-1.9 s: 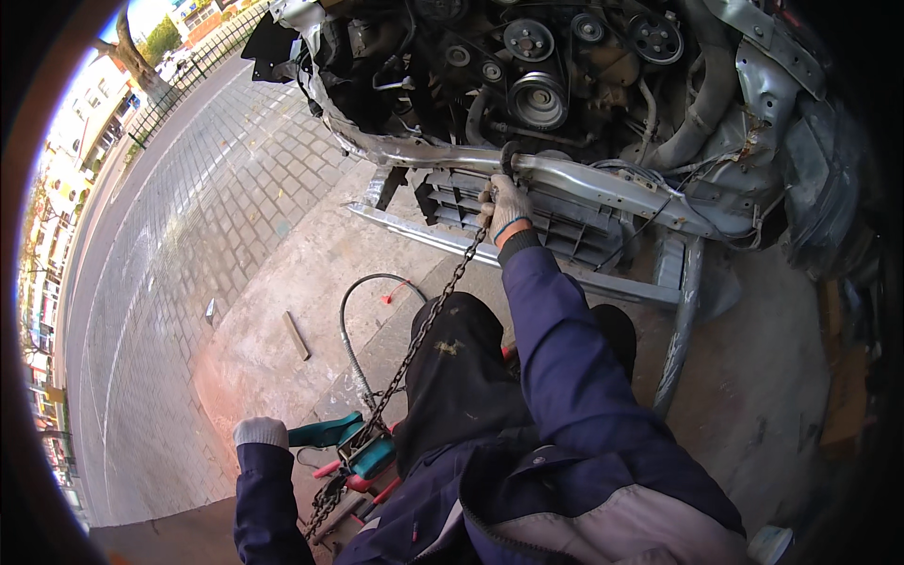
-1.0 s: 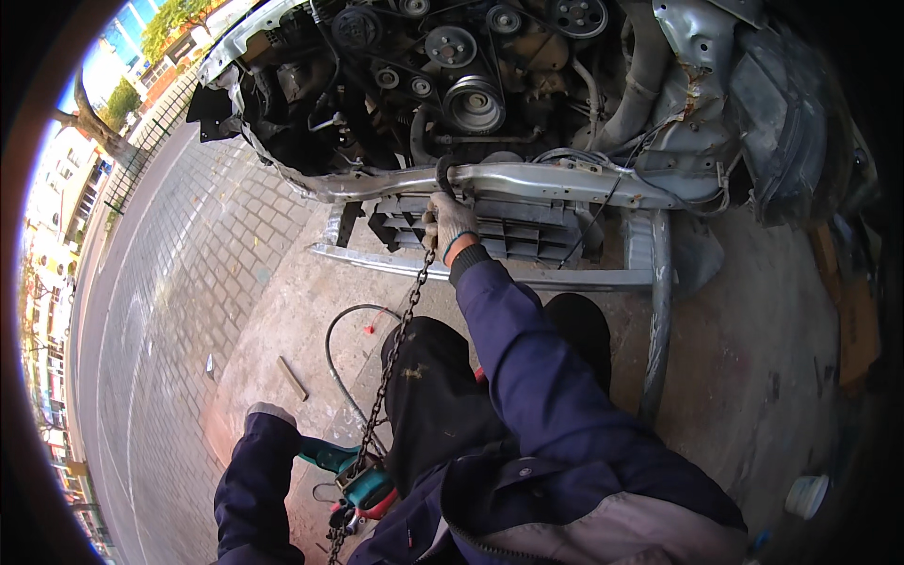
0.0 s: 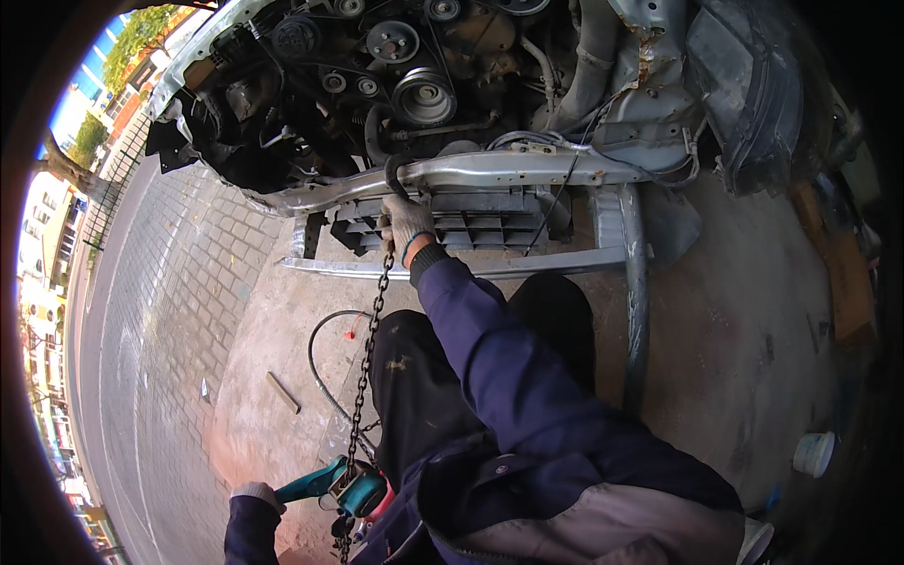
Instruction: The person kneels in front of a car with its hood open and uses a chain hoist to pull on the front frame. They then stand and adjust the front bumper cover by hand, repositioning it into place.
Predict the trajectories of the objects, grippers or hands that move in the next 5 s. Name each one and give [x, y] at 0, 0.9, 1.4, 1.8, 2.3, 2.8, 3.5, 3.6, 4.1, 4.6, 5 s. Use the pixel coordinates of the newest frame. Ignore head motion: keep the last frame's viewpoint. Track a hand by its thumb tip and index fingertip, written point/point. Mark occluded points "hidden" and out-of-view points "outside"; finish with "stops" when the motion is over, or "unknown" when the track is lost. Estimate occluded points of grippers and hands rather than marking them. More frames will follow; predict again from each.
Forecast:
teal lever chain hoist: [355, 486] [367, 485] [360, 489] [355, 487] [350, 491] [349, 487] [349, 484] [347, 481] [325, 473] [343, 481] [348, 482]
left hand: [285, 509]/[273, 502] [317, 524]/[312, 527] [279, 485]/[268, 480] [275, 379]/[281, 401] [230, 419]/[248, 442] [230, 511]/[258, 524] [246, 468]/[262, 479] [256, 469]/[267, 476] [277, 442]/[284, 453] [305, 442]/[306, 451] [311, 463]/[307, 469]
right hand: [386, 202]/[385, 213] [393, 199]/[392, 209] [389, 202]/[388, 212] [391, 200]/[388, 209] [395, 194]/[394, 204] [395, 192]/[394, 203] [396, 193]/[392, 208] [399, 194]/[394, 209] [413, 196]/[406, 212] [442, 357]/[450, 370] [458, 448]/[465, 462]

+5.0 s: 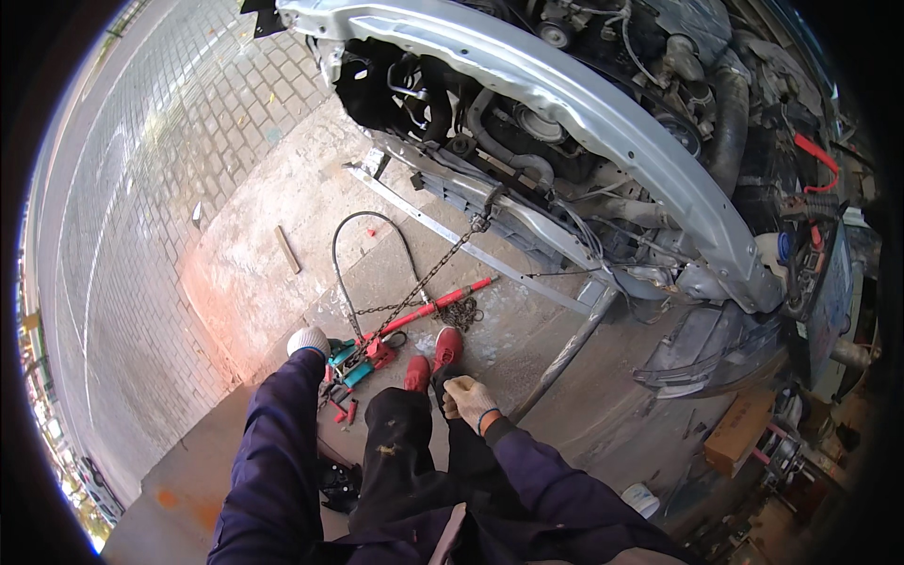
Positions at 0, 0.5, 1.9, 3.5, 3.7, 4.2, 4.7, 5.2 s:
left hand: [326, 343]/[318, 345] [311, 344]/[305, 343] [511, 94]/[554, 33] [515, 73]/[558, 20] [520, 73]/[559, 18] [539, 55]/[577, 6] [534, 59]/[565, 5] [536, 67]/[567, 10]
right hand: [448, 382]/[446, 389] [419, 384]/[416, 390] [328, 321]/[324, 322] [393, 304]/[388, 298] [393, 300]/[385, 303] [337, 320]/[328, 324] [323, 322]/[320, 319] [371, 302]/[362, 302]

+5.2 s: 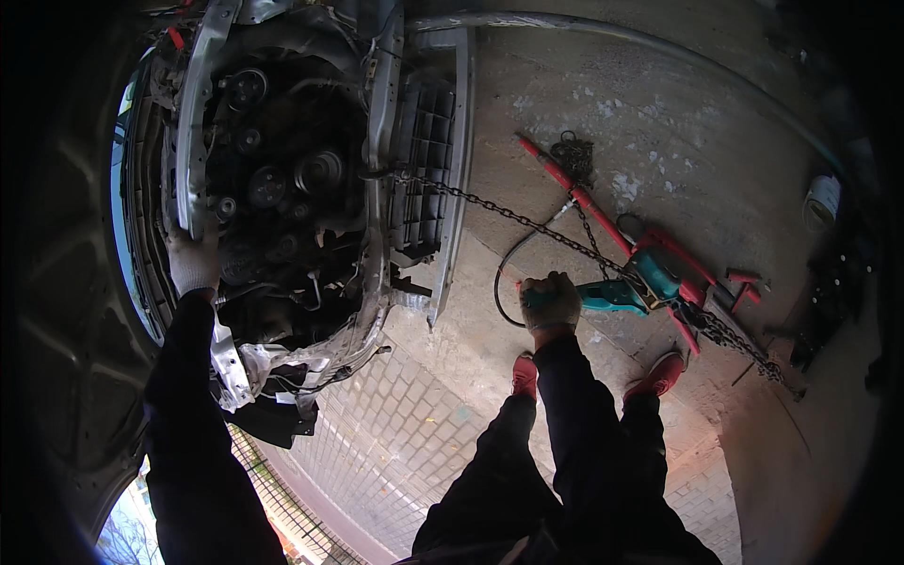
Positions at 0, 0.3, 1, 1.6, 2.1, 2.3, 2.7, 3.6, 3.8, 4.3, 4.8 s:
right hand: [559, 270]/[558, 282] [607, 341]/[613, 358] [562, 231]/[558, 235] [625, 354]/[632, 374] [550, 243]/[543, 248] [550, 245]/[542, 251] [548, 280]/[543, 291] [562, 240]/[556, 244] [556, 245]/[549, 252] [602, 347]/[606, 368] [571, 219]/[568, 230]

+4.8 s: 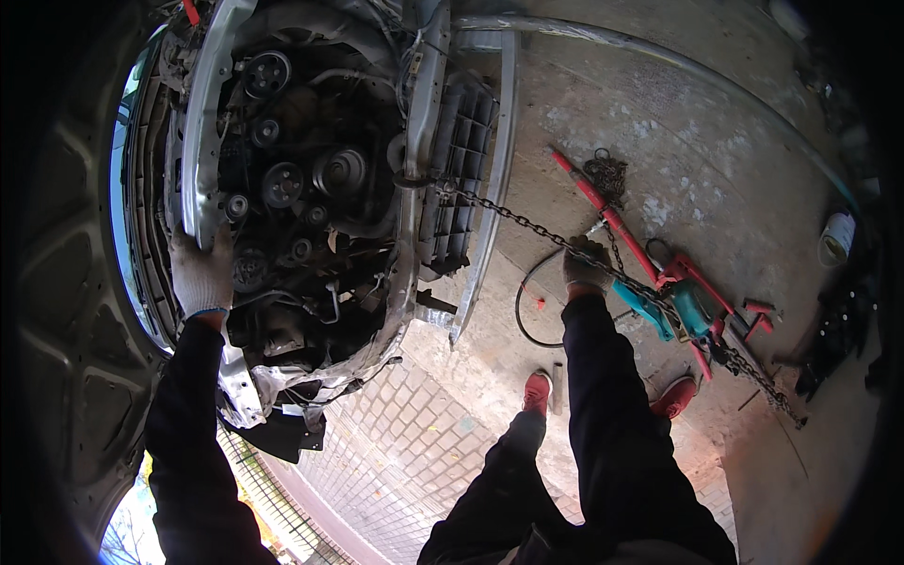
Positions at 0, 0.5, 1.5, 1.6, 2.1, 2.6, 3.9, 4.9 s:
right hand: [606, 243]/[603, 255] [592, 306]/[592, 329] [609, 272]/[602, 279] [604, 272]/[598, 283] [649, 371]/[652, 393] [609, 242]/[607, 247] [598, 282]/[591, 287] [634, 372]/[631, 385]

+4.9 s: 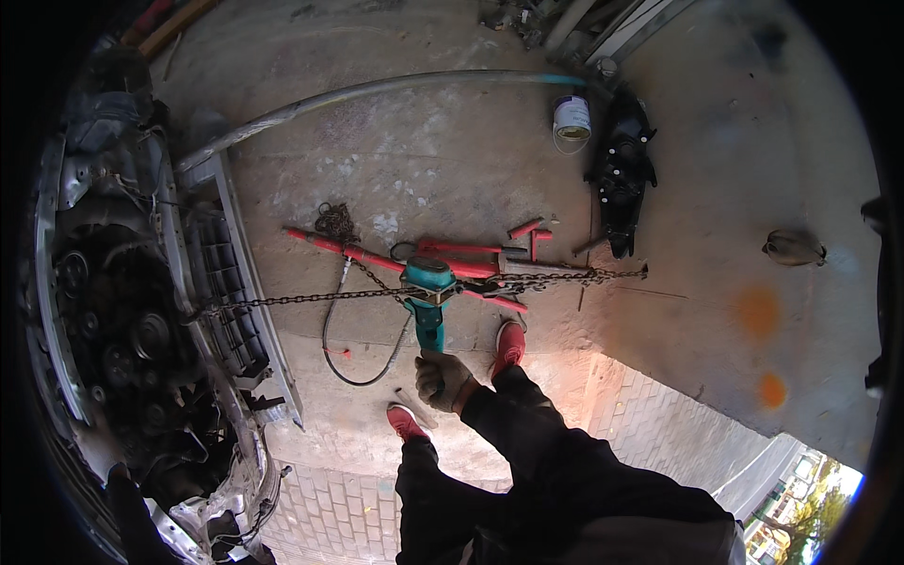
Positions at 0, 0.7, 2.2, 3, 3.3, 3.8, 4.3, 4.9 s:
left hand: [88, 403]/[70, 415] [87, 429]/[72, 405] [92, 401]/[74, 417] stops
right hand: [422, 351]/[425, 361] [351, 298]/[347, 307] [350, 296]/[343, 303] [374, 297]/[364, 307] [364, 277]/[355, 286] [396, 329]/[408, 350] [366, 300]/[363, 310] [358, 286]/[350, 288]

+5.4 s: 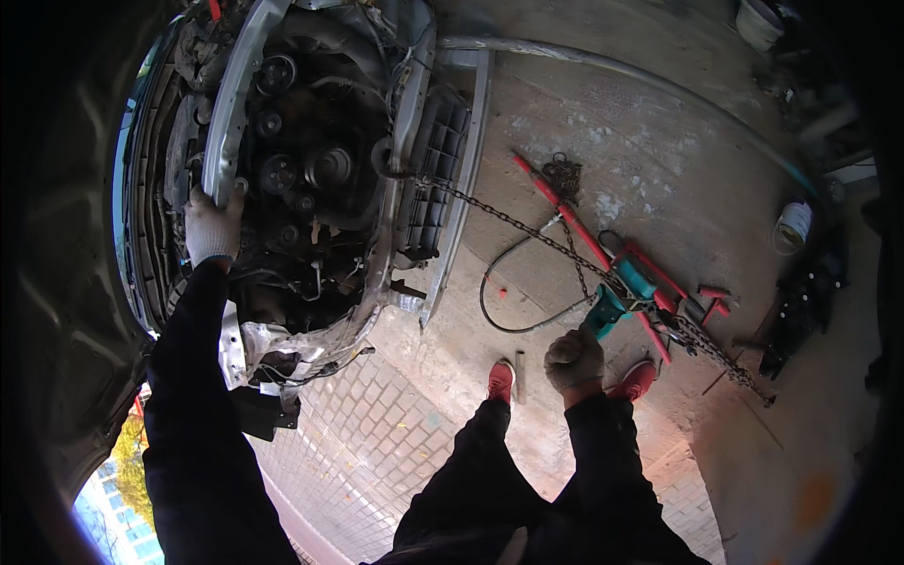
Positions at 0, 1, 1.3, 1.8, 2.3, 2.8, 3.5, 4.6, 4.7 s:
right hand: [584, 323]/[586, 344] [555, 267]/[547, 276] [601, 334]/[601, 353] [575, 235]/[567, 229] [561, 258]/[554, 267] [588, 320]/[587, 345] [566, 248]/[558, 250] [564, 239]/[557, 240] [563, 236]/[557, 239]

